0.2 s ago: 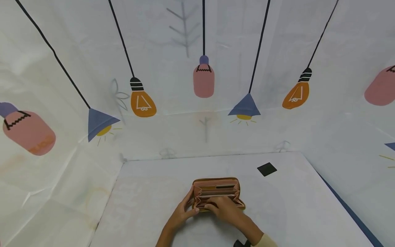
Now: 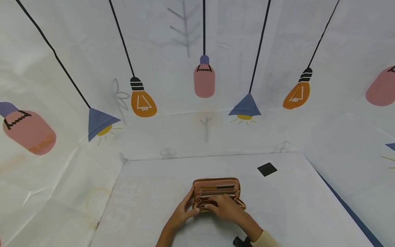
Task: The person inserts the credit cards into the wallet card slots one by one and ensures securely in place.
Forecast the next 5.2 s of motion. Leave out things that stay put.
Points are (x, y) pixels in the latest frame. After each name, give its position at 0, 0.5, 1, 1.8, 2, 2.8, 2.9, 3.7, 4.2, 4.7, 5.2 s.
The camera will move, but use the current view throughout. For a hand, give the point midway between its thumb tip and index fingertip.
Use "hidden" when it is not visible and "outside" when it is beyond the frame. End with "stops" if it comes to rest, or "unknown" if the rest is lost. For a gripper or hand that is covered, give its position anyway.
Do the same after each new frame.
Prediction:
black credit card: (267, 169) (267, 169) (267, 169) (267, 169) (267, 169) (267, 171) (267, 172) (269, 176) (270, 178) (270, 182) (244, 191)
right hand: (205, 208) (209, 211) (209, 213) (255, 182) (267, 175) stops

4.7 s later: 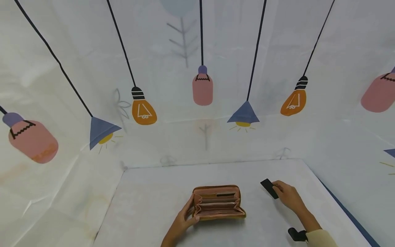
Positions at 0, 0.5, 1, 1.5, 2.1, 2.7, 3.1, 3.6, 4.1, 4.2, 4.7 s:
black credit card: (270, 189) (243, 197) (222, 203) (224, 207) (227, 213) (227, 213) (226, 213) (226, 213) (226, 213) (226, 213) hidden
right hand: (275, 189) (249, 196) (227, 204) (229, 209) (235, 216) (232, 218) (232, 205) (233, 201) (236, 205) (236, 205) unknown

